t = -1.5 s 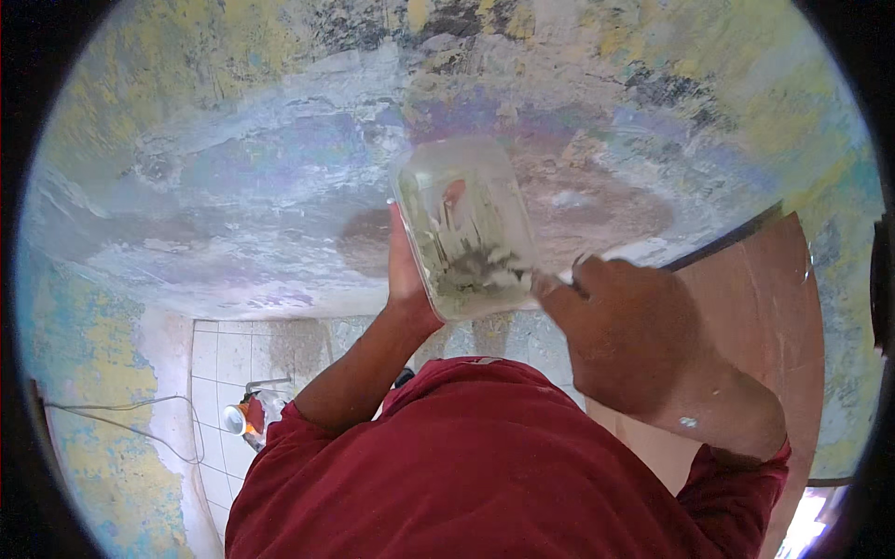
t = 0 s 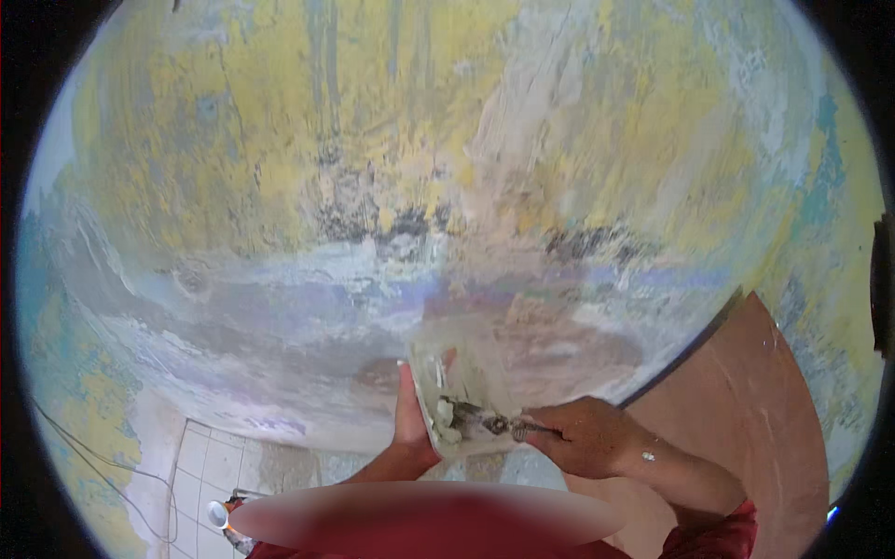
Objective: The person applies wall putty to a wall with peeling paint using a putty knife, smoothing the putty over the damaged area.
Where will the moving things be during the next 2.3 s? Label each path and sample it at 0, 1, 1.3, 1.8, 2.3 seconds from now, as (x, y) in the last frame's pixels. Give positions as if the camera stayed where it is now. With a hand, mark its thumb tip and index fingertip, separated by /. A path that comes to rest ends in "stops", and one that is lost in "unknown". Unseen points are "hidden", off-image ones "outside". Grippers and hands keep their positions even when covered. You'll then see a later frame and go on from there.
clear plastic putty container: (461, 391) (432, 406) (409, 402) (432, 394) (444, 393)
metal putty knife: (496, 423) (469, 433) (453, 429) (473, 410) (496, 393)
left hand: (399, 362)/(459, 354) (374, 387)/(434, 380) (357, 384)/(418, 371) (378, 372)/(427, 367) (398, 373)/(444, 364)
right hand: (530, 436)/(529, 424) (494, 448)/(497, 435) (482, 446)/(478, 437) (497, 435)/(491, 422) (515, 423)/(507, 406)

